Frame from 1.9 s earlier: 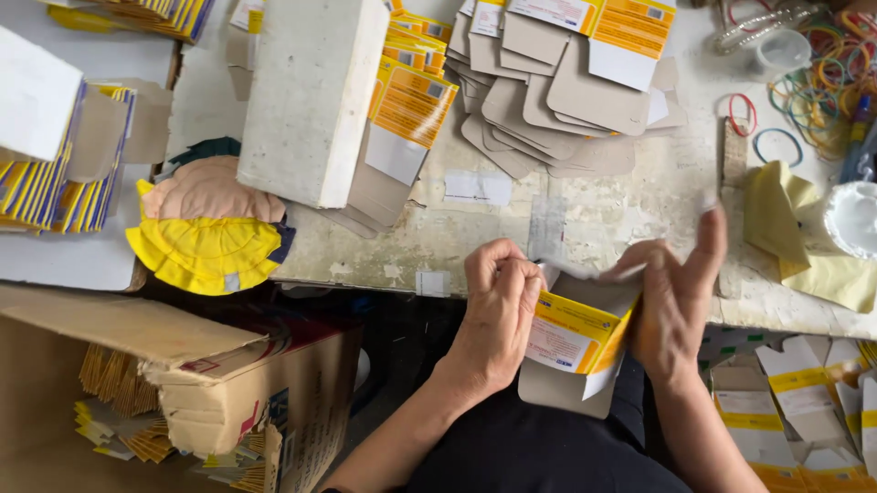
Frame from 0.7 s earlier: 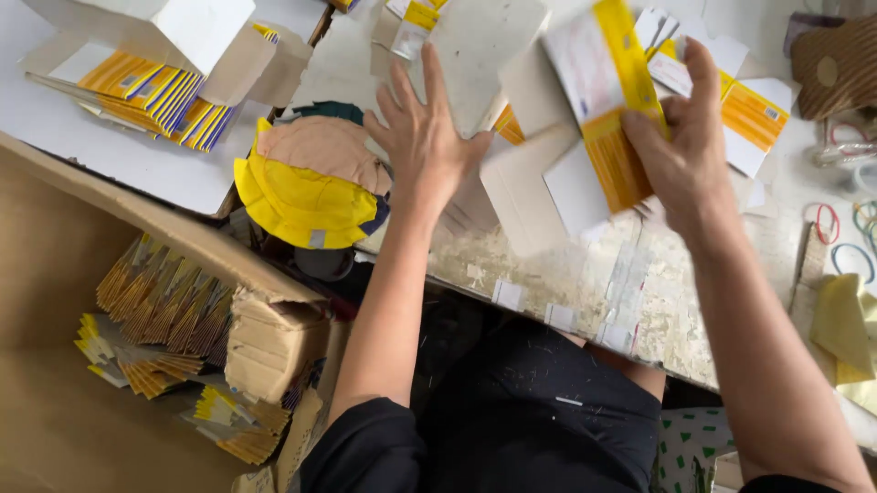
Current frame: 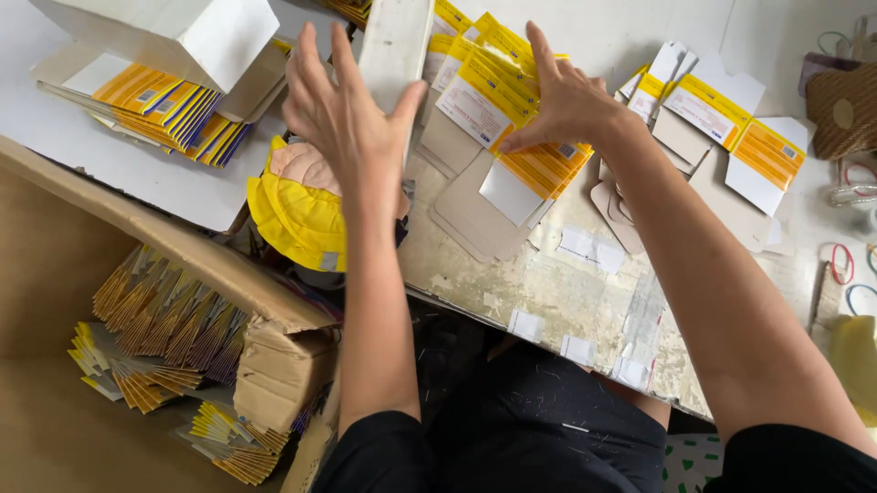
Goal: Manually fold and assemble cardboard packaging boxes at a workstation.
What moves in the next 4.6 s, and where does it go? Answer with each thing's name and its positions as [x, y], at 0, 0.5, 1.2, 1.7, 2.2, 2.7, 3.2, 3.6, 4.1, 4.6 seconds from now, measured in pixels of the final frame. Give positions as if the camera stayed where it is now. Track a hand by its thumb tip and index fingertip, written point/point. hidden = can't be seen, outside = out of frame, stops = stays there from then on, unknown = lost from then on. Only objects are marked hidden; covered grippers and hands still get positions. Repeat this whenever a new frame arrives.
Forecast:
bundle of flattened yellow cartons: [500, 157] [515, 124] [723, 302] [718, 326] [723, 313] [712, 316] [707, 322] [716, 330] [724, 316] [745, 285]
left hand: [416, 84]/[336, 26] [559, 228]/[485, 153] [662, 284]/[665, 229] [693, 313]/[672, 228] [874, 454]/outside [861, 479]/[855, 393] outside/[843, 406] outside/[858, 415] [832, 391]/outside [827, 334]/outside
right hand: [502, 150]/[537, 20] [511, 121]/outside [708, 362]/[741, 297] [688, 345]/[719, 304] [679, 347]/[692, 314] [686, 347]/[708, 313] [691, 350]/[724, 309] [726, 340]/[813, 311] [710, 345]/[776, 312] [703, 331]/[749, 290]

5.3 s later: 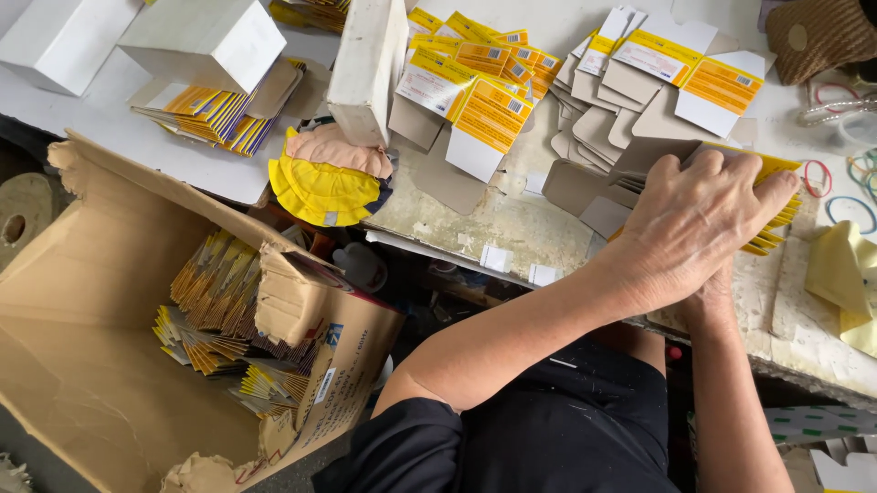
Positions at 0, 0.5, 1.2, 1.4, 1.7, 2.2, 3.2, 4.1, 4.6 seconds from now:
bundle of flattened yellow cartons: [692, 189] [690, 185] [563, 161] [509, 144] [471, 99] [383, 86] [235, 88] [220, 119] [217, 124]
clean white block weight: [203, 41] [203, 41] [203, 41] [203, 41] [203, 41] [203, 41] outside [189, 26] [177, 31]
left hand: [740, 193]/[785, 167] [741, 200]/[782, 165] [588, 100]/[579, 35] [497, 86]/[485, 68] [434, 41]/[421, 44] [312, 43]/[312, 46] [154, 113]/[178, 105] [193, 98]/[163, 119] [178, 90]/[158, 109]
right hand: [653, 232]/[689, 188] [647, 235]/[684, 191] [587, 170]/[593, 91] [526, 142]/[529, 47] [451, 22]/[446, 5] outside outside [210, 76]/outside [178, 90]/outside

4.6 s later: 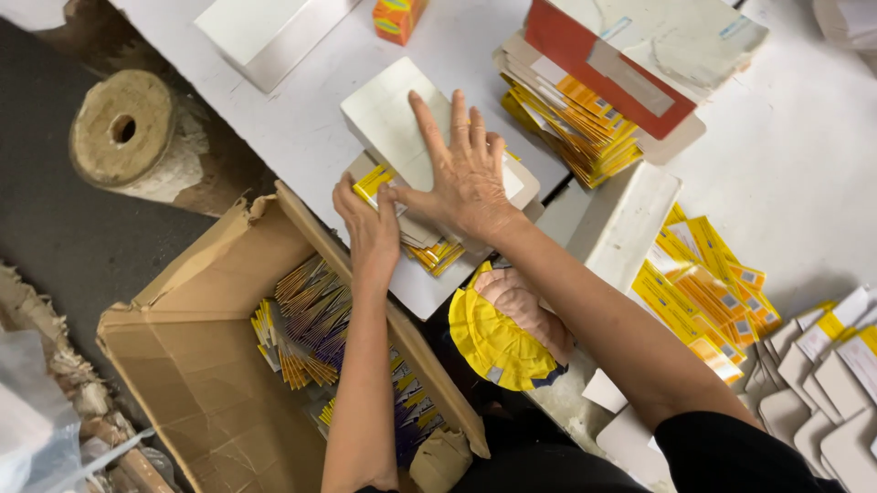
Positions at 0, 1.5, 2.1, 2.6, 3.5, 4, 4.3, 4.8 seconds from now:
bundle of flattened yellow cartons: [395, 203] [409, 183] [402, 176] [450, 132] [451, 104] stops
clean white block weight: [422, 144] [427, 128] [425, 126] [411, 131] [398, 108] stops
bundle of flattened yellow cartons: [685, 329] [685, 329] [685, 329] [685, 329] [686, 309] [734, 316] [746, 328] [762, 370]
left hand: [383, 182]/[348, 173] [377, 153]/[376, 146] [383, 156]/[368, 140] [357, 151]/[344, 130] [662, 254]/[648, 188] [678, 381]/[674, 273] [657, 348]/[650, 255] [741, 391]/[727, 283]
right hand: [390, 197]/[416, 91] [438, 210]/[436, 104] [428, 215]/[442, 106] [435, 226]/[424, 119] [687, 270]/[755, 207] [731, 308]/[790, 235] [759, 335]/[812, 267] [709, 424]/[833, 349]

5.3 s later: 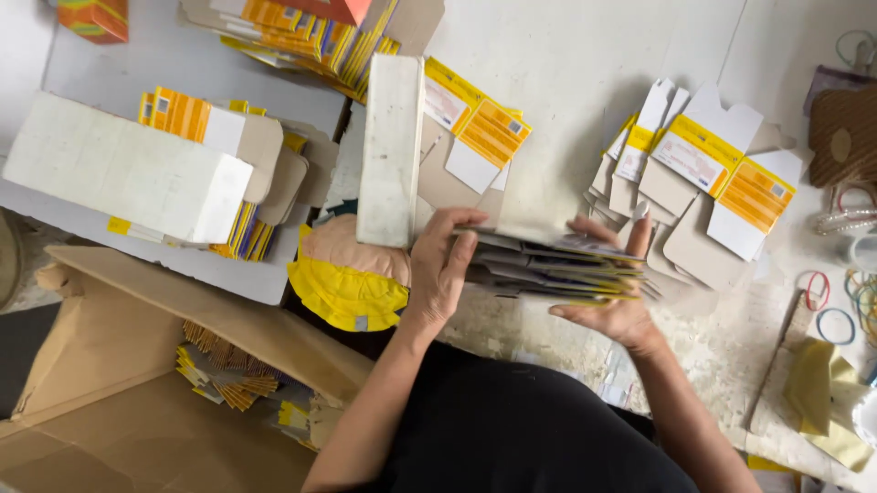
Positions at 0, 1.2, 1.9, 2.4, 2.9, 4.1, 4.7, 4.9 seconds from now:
clean white block weight: [127, 170] [127, 170] [127, 170] [127, 170] [127, 170] [127, 170] [204, 138] [229, 118]
bundle of flattened yellow cartons: [548, 266] [570, 218] [567, 198] [563, 207] [592, 198] [363, 244] [117, 178] [142, 167]
left hand: [473, 226]/[486, 215] [559, 248]/[559, 185] [604, 259]/[612, 208] [636, 292]/[621, 211] [615, 282]/[622, 217] [345, 309]/[296, 283] [97, 250]/[115, 216] [131, 236]/[149, 205]
right hand: [555, 307]/[646, 206] [546, 236]/[639, 179] [554, 208]/[592, 161] [551, 210]/[606, 160] [567, 237]/[609, 184] [339, 138]/[267, 90] [203, 215]/[156, 128] [154, 128]/[134, 35]

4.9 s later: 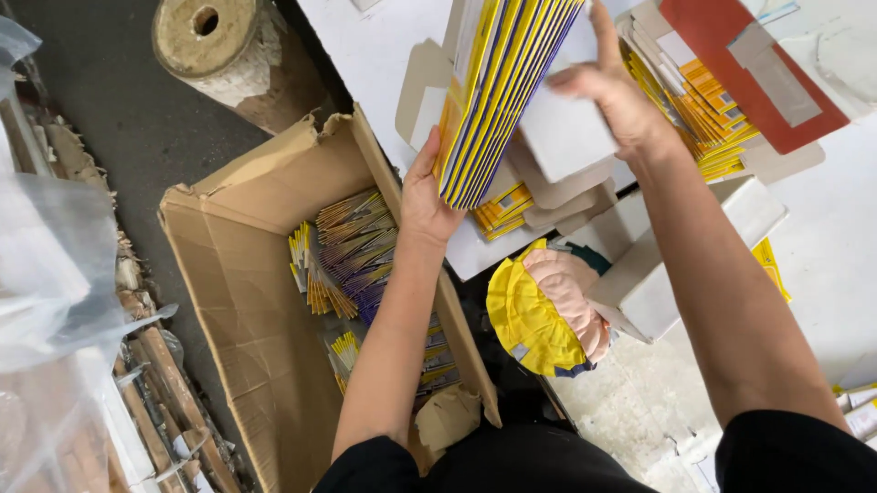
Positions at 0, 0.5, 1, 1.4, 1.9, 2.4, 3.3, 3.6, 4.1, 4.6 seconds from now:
scuffed white block weight: [678, 260] [678, 260] [678, 260] [678, 260] [678, 260] [708, 255] [726, 292] [743, 328] stops
clean white block weight: [565, 110] [641, 105] [509, 96] [497, 93] [478, 97] [478, 97] [478, 97] [478, 97] [478, 97] hidden
bundle of flattened yellow cartons: [496, 96] [497, 145] [458, 154] [452, 154] [522, 118] stops
small pile of flattened yellow cartons: [770, 271] [770, 271] [770, 271] [770, 271] [770, 271] [750, 278] [784, 353] [762, 373] stops
left hand: [433, 133]/[465, 123] [451, 155]/[465, 148] [489, 206]/[452, 149] [502, 204]/[459, 150] [545, 243]/[521, 183] [709, 300]/[712, 187] [734, 281]/[741, 244] [822, 324]/[857, 256] outside outside
right hand: [565, 89]/[591, 9] [680, 86]/outside [495, 139]/[517, 7] [481, 163]/[513, 36] [771, 321]/[869, 333] [731, 301]/[819, 316] [740, 362]/[860, 367] [832, 439]/outside outside outside

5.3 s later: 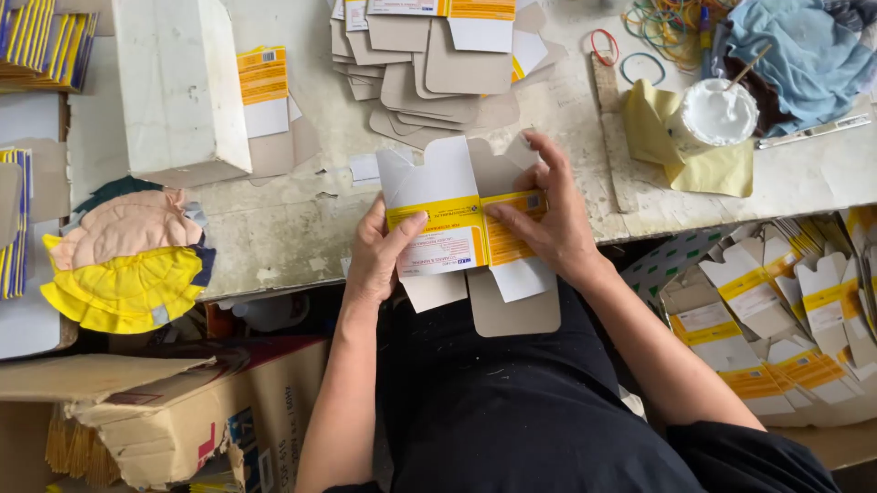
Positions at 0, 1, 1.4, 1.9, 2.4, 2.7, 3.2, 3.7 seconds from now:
yellow and white carton with open flaps: [469, 236] [484, 246] [490, 246] [489, 240] [486, 238] [459, 244] [487, 267] [454, 259]
left hand: [420, 218]/[419, 190] [474, 251]/[428, 199] [475, 250]/[424, 199] [474, 246]/[425, 219] [426, 230]/[412, 214] [413, 229]/[407, 204] [415, 232]/[422, 232] [400, 227]/[391, 202]
right hand: [495, 209]/[531, 137] [709, 132]/[691, 107] [567, 176]/[537, 172] [473, 188]/[438, 183] [498, 206]/[535, 141] [476, 191]/[467, 140] [512, 179]/[556, 116] [449, 177]/[436, 132]

